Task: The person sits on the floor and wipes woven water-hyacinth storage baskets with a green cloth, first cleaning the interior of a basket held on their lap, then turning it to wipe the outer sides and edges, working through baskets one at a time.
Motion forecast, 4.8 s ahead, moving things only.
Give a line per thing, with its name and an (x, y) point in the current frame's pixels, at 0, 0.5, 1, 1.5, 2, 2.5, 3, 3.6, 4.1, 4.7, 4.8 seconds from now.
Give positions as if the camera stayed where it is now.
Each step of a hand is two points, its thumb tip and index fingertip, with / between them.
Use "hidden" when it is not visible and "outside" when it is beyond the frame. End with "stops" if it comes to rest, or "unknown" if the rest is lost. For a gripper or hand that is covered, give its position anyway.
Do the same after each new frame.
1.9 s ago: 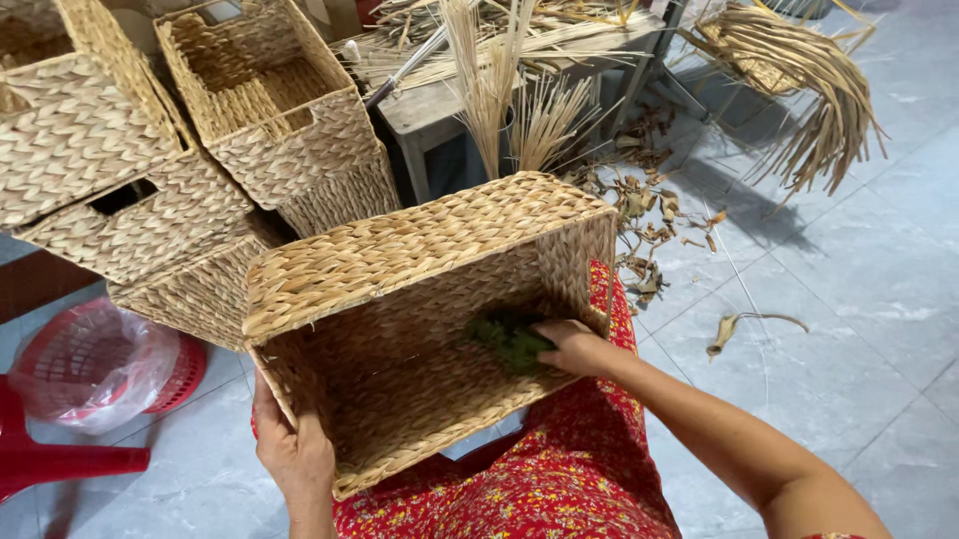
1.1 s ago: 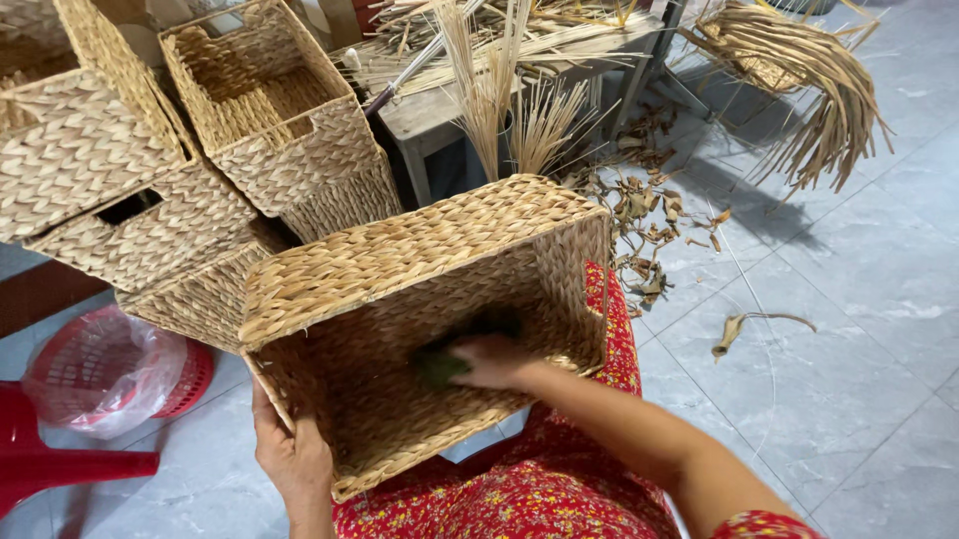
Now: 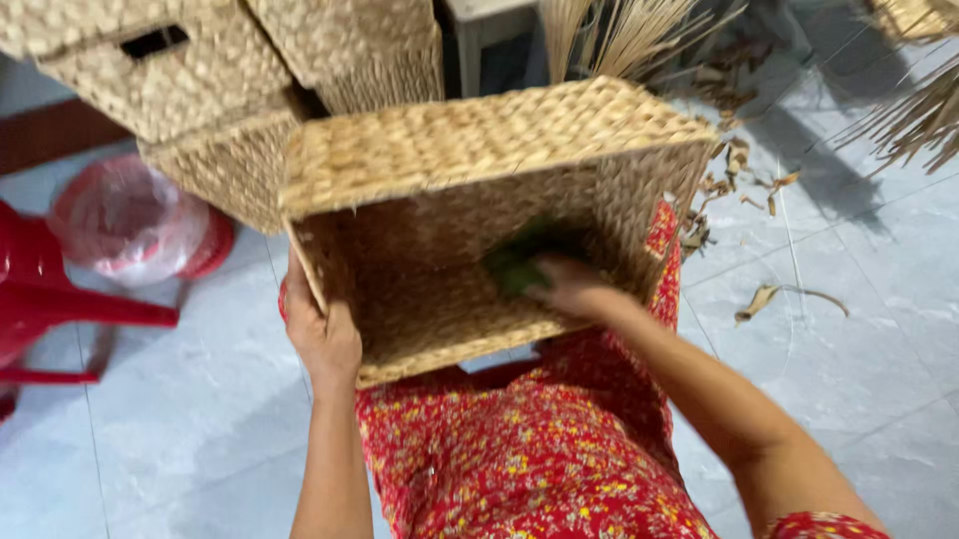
woven water-hyacinth basket: (482, 225) (476, 237) (466, 241) (467, 238) (497, 224) (501, 224) (504, 219) (516, 221) stops
green cloth: (521, 260) (399, 345) (542, 275) (417, 293) (557, 253) (390, 312) (560, 262) (447, 332) (529, 278) (480, 272) (523, 262)
left hand: (332, 278)/(297, 240) (323, 295)/(294, 251) (331, 271)/(297, 238) (324, 274)/(294, 239) (338, 297)/(301, 240) (330, 298)/(293, 244) (339, 288)/(299, 239) (346, 301)/(309, 239) (353, 301)/(316, 233) stops
right hand: (523, 293)/(533, 267) (404, 371)/(406, 350) (556, 305)/(553, 269) (385, 330)/(398, 291) (537, 276)/(557, 250) (380, 347)/(384, 316) (553, 294)/(566, 268) (468, 361)/(460, 336) (516, 312)/(534, 285) (466, 283)/(485, 259) (512, 274)/(516, 257)

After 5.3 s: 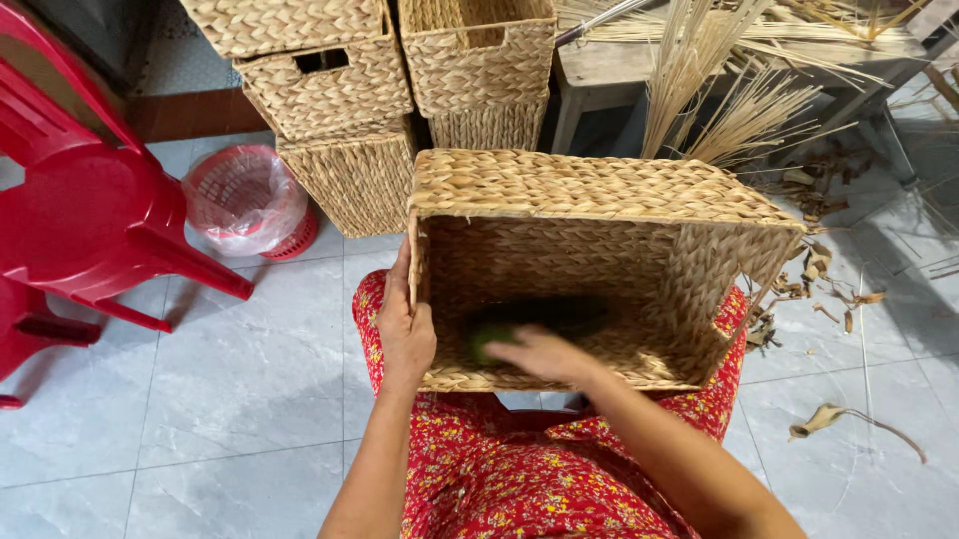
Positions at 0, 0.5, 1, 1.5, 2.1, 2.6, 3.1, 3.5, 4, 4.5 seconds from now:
green cloth: (494, 335) (565, 344) (501, 337) (557, 319) (456, 340) (591, 333) (490, 326) (558, 319) (524, 324) (556, 344)
right hand: (484, 346)/(516, 331) (579, 377)/(590, 360) (485, 356)/(507, 331) (547, 318)/(570, 305) (448, 349)/(458, 337) (597, 353)/(606, 321) (471, 344)/(477, 320) (559, 325)/(561, 303) (514, 336)/(526, 316) (575, 367)/(572, 340)

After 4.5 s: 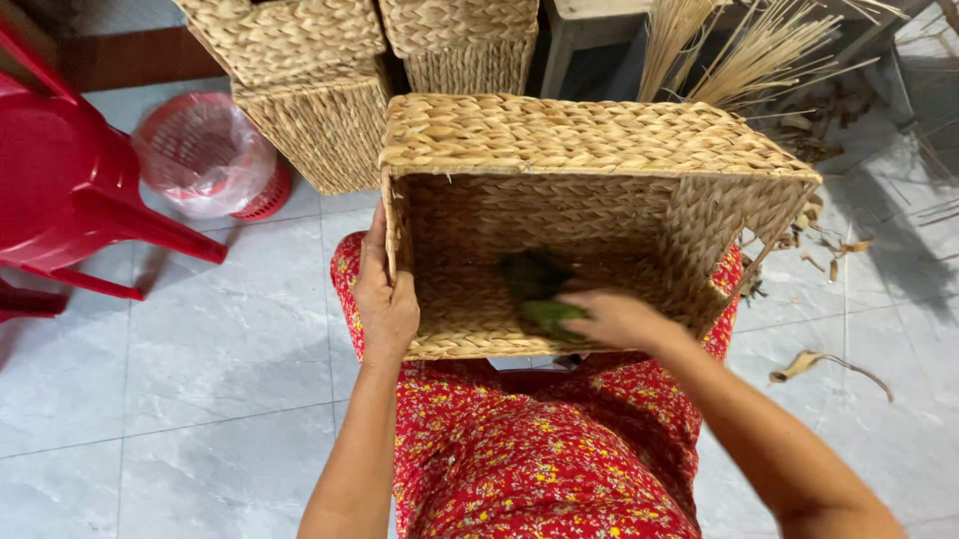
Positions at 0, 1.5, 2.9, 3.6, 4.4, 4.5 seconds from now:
woven water-hyacinth basket: (577, 229) (600, 231) (562, 222) (572, 233) (9, 288) outside
green cloth: (545, 302) (460, 304) (535, 321) (664, 272) (617, 239) (603, 241)
left hand: (396, 269)/(380, 205) (400, 267)/(384, 200) (424, 257)/(409, 220) (425, 262)/(434, 253) (56, 432)/(20, 413) (43, 409)/(30, 382)
right hand: (565, 325)/(561, 298) (461, 319)/(452, 298) (546, 341)/(523, 315) (651, 264)/(647, 233) (644, 228)/(622, 198) (635, 224)/(610, 199)

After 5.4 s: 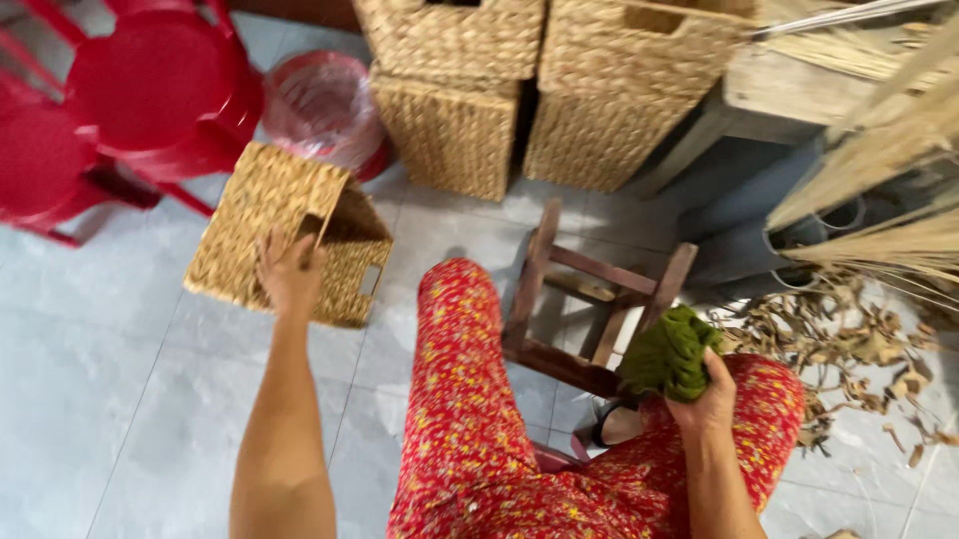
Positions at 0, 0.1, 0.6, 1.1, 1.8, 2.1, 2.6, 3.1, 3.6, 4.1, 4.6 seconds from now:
green cloth: (673, 355) (668, 348) (667, 307) (661, 305) (665, 307) (666, 304) (754, 316) (820, 412) (809, 415) (921, 412) (559, 316)
woven water-hyacinth basket: (644, 42) (644, 42) (644, 42) (644, 42) outside outside (618, 236) (659, 341) (634, 331) (636, 329) (647, 330)
left hand: (326, 238)/(315, 220) (326, 235)/(312, 219) (518, 96)/(517, 61) (665, 36)/(656, 0) outside outside (370, 134)/(389, 137) (480, 150)/(491, 187) (477, 197)/(487, 214) (480, 212)/(494, 221) (482, 214)/(495, 221)
right hand: (707, 345)/(686, 321) (709, 333)/(685, 310) (698, 293)/(675, 276) (687, 300)/(668, 277) (692, 303)/(675, 284) (699, 293)/(682, 275) (816, 321)/(789, 287) (827, 402)/(814, 375) (848, 417)/(830, 383) outside (489, 345)/(498, 310)

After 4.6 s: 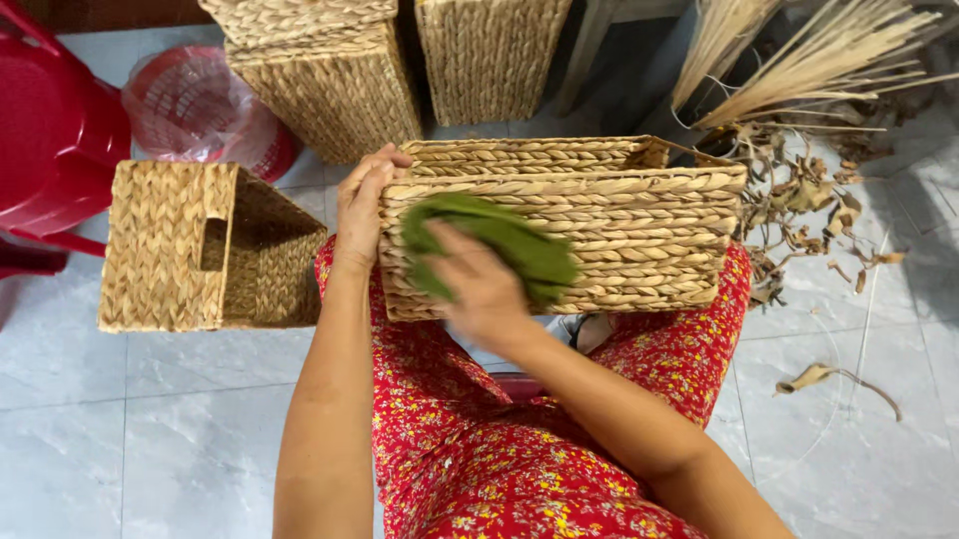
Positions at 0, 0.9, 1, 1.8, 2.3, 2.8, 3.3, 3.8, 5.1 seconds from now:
green cloth: (487, 247) (631, 238) (584, 239) (675, 263) (651, 246) (623, 236) (436, 274) (671, 249) (599, 241)
woven water-hyacinth basket: (562, 231) (544, 235) (541, 235) (553, 233) (548, 231) (560, 227) (566, 226) (571, 223) (566, 194)
left hand: (384, 169)/(402, 172) (382, 168)/(401, 168) (377, 167)/(398, 167) (388, 166)/(404, 176) (382, 165)/(399, 175) (447, 170)/(436, 171) (445, 169)/(432, 153) (449, 170)/(444, 165) (546, 143)/(525, 139)
right hand: (430, 296)/(424, 258) (540, 265)/(570, 217) (506, 273)/(509, 236) (651, 276)/(656, 252) (660, 271)/(669, 219) (595, 268)/(610, 239) (437, 323)/(425, 301) (642, 294)/(647, 254) (559, 281)/(547, 245)

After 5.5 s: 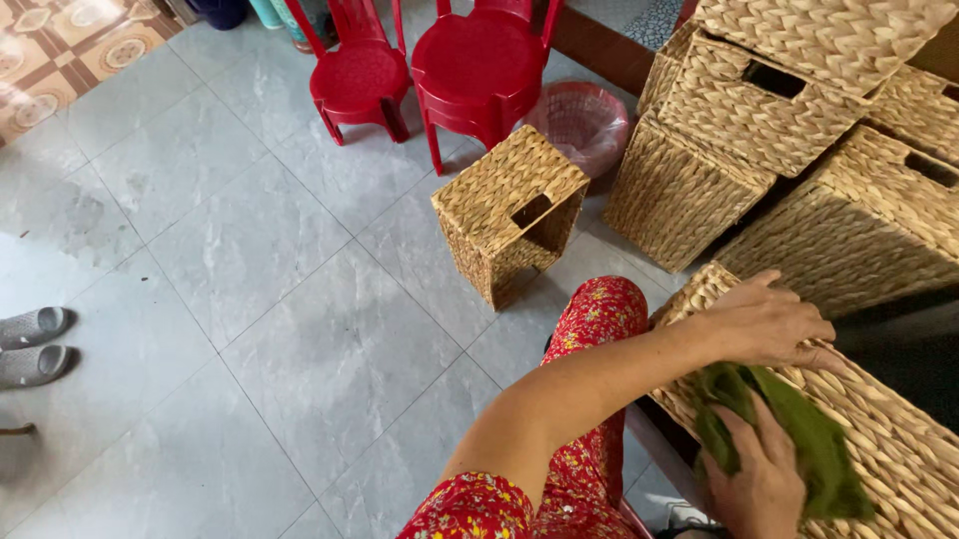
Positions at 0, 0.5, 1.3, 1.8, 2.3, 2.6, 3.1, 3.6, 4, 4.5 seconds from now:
green cloth: (779, 437) (842, 481) (917, 538) (804, 456) (871, 487) outside (771, 468) (781, 522) (770, 481) (714, 467)
woven water-hyacinth basket: (817, 404) (796, 397) (849, 444) (800, 440) (785, 431) (781, 424) (813, 435) (836, 437) stops
left hand: (840, 375)/(834, 338) (859, 372)/(807, 363) (846, 361)/(795, 350) (811, 337)/(741, 336) (805, 338)/(733, 331) (808, 342)/(738, 333) (813, 335)/(815, 324) (765, 506)/(795, 466) (750, 413)/(757, 405) (711, 418)/(725, 436)
right hand: (706, 451)/(723, 409) (810, 476)/(841, 451) (874, 535)/(914, 524) (732, 427)/(758, 400) (778, 466)/(820, 441) outside (711, 436)/(732, 419) outside/(827, 496) outside/(817, 513) (733, 538)/(791, 499)

